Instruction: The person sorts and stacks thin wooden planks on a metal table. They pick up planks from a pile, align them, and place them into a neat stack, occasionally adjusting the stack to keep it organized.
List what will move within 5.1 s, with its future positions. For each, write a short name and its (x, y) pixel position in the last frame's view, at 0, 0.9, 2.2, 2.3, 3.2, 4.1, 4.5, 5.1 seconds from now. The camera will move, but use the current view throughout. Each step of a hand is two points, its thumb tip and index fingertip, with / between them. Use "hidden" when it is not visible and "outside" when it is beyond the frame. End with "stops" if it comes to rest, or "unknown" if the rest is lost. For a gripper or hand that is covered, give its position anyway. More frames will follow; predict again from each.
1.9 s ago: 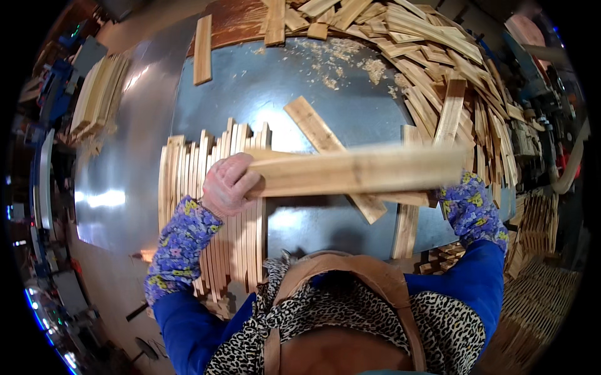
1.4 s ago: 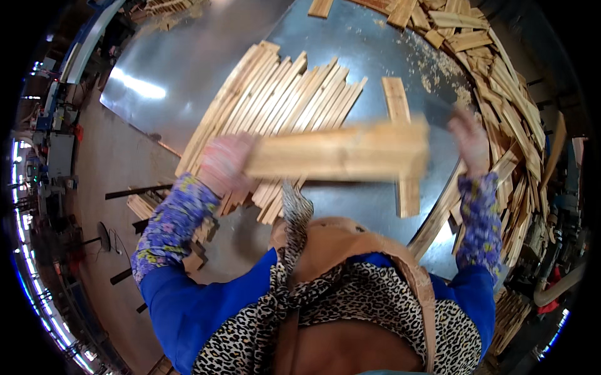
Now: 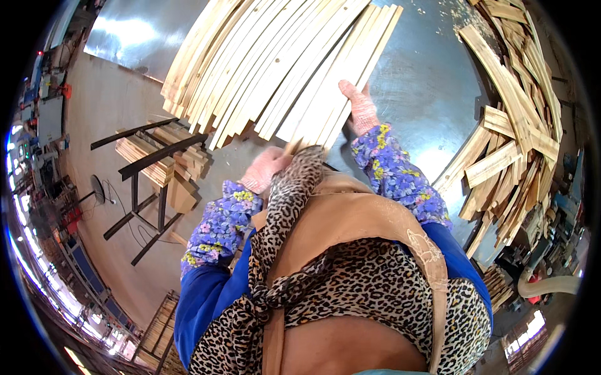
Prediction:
long pale wooden plank: (327, 80) (408, 39) (442, 65) (442, 65) (461, 212) (435, 310) hidden hidden
pale wooden plank: (359, 73) (418, 96) (399, 88) (376, 88) hidden hidden hidden hidden
left hand: (294, 160)/(288, 155) (362, 81)/(352, 84) (325, 127)/(328, 92) (316, 123)/(311, 92) (413, 156)/(441, 139) (417, 251)/(418, 245) (414, 249)/(413, 243) (472, 175)/(478, 149)
right hand: (340, 82)/(353, 73) (412, 92)/(415, 85) (379, 93)/(394, 79) (355, 92)/(375, 83) (447, 234)/(459, 216) (414, 293)/(409, 292) (421, 282)/(417, 285) (458, 237)/(465, 231)

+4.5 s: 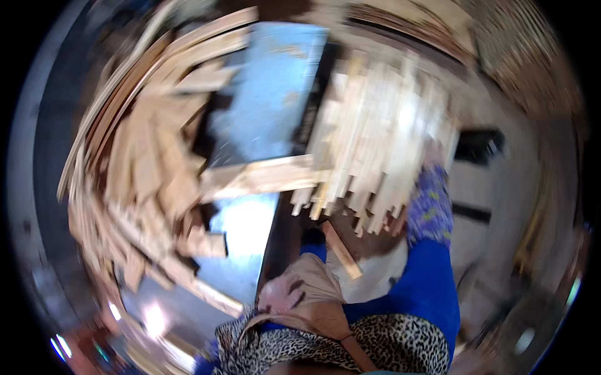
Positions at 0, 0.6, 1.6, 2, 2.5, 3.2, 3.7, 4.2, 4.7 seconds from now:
thin wooden plank: hidden (189, 273) (183, 330) (174, 334) hidden hidden hidden hidden hidden
long wooden plank: hidden hidden (108, 269) (108, 269) (107, 250) (127, 315) (128, 316) (163, 319) (163, 367)
knotty wooden plank: hidden hidden (122, 233) (122, 233) (121, 253) (136, 324) (136, 324) (136, 324) (165, 325)
pale wooden plank: hidden hidden (98, 269) (98, 269) (98, 269) (103, 251) (107, 265) (180, 312) (188, 334)
left hand: (304, 286)/(304, 277) (191, 245)/(170, 253) (219, 354)/(216, 351) (196, 346)/(185, 344) (140, 273)/(133, 262) (150, 315)/(148, 301) (154, 321)/(157, 304) (204, 331)/(207, 321) outside/(195, 369)
right hand: (426, 143)/(437, 140) (256, 242)/(243, 232) (215, 350)/(211, 331) (166, 284)/(169, 279) (136, 236)/(142, 237) (133, 249)/(120, 236) (146, 269)/(130, 249) (139, 272)/(135, 281) (165, 307)/(156, 284)

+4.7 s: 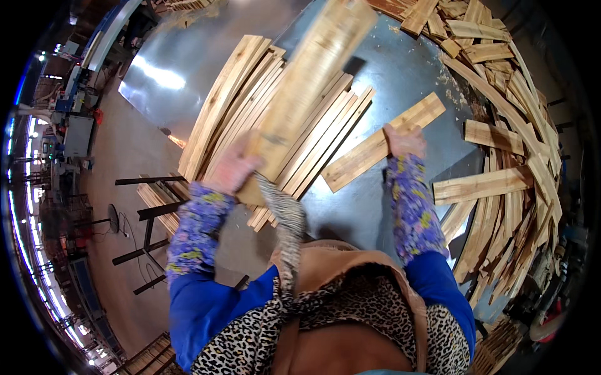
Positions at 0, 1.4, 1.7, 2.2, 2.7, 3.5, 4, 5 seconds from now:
long wooden plank: (300, 94) (204, 110) stops
knotty wooden plank: (385, 141) (424, 145) (351, 140) (334, 141) hidden hidden hidden hidden
smooth wooden plank: hidden (519, 151) (525, 155) (471, 135) (344, 144) (351, 145) hidden hidden
streaked wooden plank: (483, 185) (483, 185) (483, 185) (483, 185) (474, 183) (390, 167) (355, 141) hidden
knotty wooden plank: hidden hidden hidden (494, 192) (478, 196) (415, 180) (362, 145) hidden
left hand: (261, 161)/(255, 133) (420, 170)/(419, 168) (319, 195)/(312, 170) (298, 198)/(282, 171) (327, 197)/(330, 171) (356, 217)/(345, 206) (330, 219)/(329, 190) (369, 185)/(369, 171)
right hand: (388, 128)/(419, 129) (461, 164)/(465, 160) (509, 152)/(519, 169) (463, 136)/(469, 141) (492, 191)/(494, 198) (421, 176)/(421, 180) (362, 175)/(372, 154) (471, 149)/(468, 123)

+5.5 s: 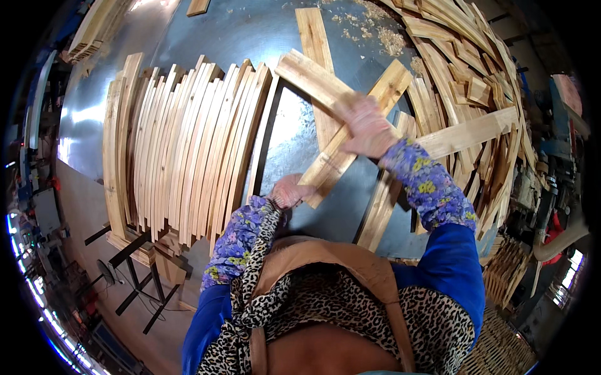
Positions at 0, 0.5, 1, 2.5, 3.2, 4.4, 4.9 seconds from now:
reddish-streaked wooden plank: (319, 66) (319, 66) (319, 66) hidden hidden (325, 142) (422, 138)
knotty wooden plank: (357, 133) (280, 135) (243, 179) hidden hidden hidden hidden
wide knotty wooden plank: (329, 92) (337, 141) (232, 188) (218, 185) (218, 185) (218, 185) hidden
long wooden plank: hidden hidden hidden (227, 136) (137, 189) (111, 147) hidden
left hand: (314, 189)/(308, 190) (262, 213)/(253, 215) (213, 257)/(204, 249) (239, 191)/(219, 168) (148, 190)/(138, 175) (109, 154)/(93, 144) (342, 193)/(363, 148)
right hand: (344, 138)/(337, 102) (367, 113)/(339, 116) (264, 171)/(278, 149) (254, 60)/(265, 52) (301, 61)/(312, 51) (321, 156)/(325, 150) (408, 204)/(435, 193)

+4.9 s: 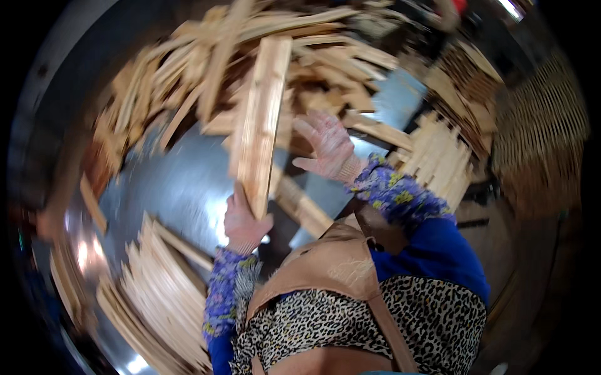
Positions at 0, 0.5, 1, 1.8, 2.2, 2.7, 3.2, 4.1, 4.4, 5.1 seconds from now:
reddish-streaked wooden plank: (261, 122) (420, 172) hidden hidden hidden hidden hidden hidden hidden hidden
yellowish wooden plank: (183, 244) (183, 244) (183, 244) (209, 253) (188, 255) (387, 62) (420, 127) hidden hidden hidden
pale wooden plank: hidden hidden hidden hidden hidden hidden hidden (192, 127) (195, 150) (191, 259)
left hand: (270, 217)/(235, 181) (268, 217)/(275, 176) (220, 262)/(211, 245) (252, 262)/(218, 266) (225, 241)/(192, 257) (265, 222)/(252, 220) (268, 229)/(227, 225) (219, 293)/(195, 290) (229, 289)/(208, 292) (233, 275)/(208, 272)
right hand: (297, 158)/(292, 127) (389, 197)/(401, 200) (378, 153)/(385, 164) (267, 172)/(249, 154) (246, 258)/(244, 248) (399, 119)/(398, 109) (407, 160)/(407, 159) (218, 144)/(222, 140) (198, 166)/(201, 147) (250, 161)/(232, 142)

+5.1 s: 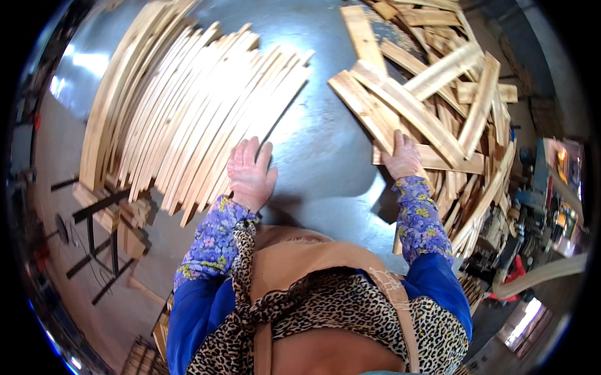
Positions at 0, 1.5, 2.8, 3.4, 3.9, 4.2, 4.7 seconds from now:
wide wooden plank: (364, 111) (326, 67) (114, 72) (143, 60) (146, 67) (129, 60) (148, 75)
thin wooden plank: (408, 108) (336, 81) (279, 127) (264, 131) stops
long reddish wooden plank: hidden hidden (417, 131) (354, 141) (321, 127) (213, 115) (191, 118)
left hand: (272, 168)/(268, 142) (329, 117)/(319, 109) (82, 117)/(83, 103) (102, 130)/(97, 99) (113, 139)/(104, 107) (110, 133)/(95, 104) (137, 134)/(117, 111)
right hand: (383, 151)/(399, 130) (332, 105)/(339, 101) (253, 168)/(271, 138) (353, 138)/(347, 142) (332, 142)/(330, 128) (248, 112)/(246, 109) (228, 117)/(229, 116)

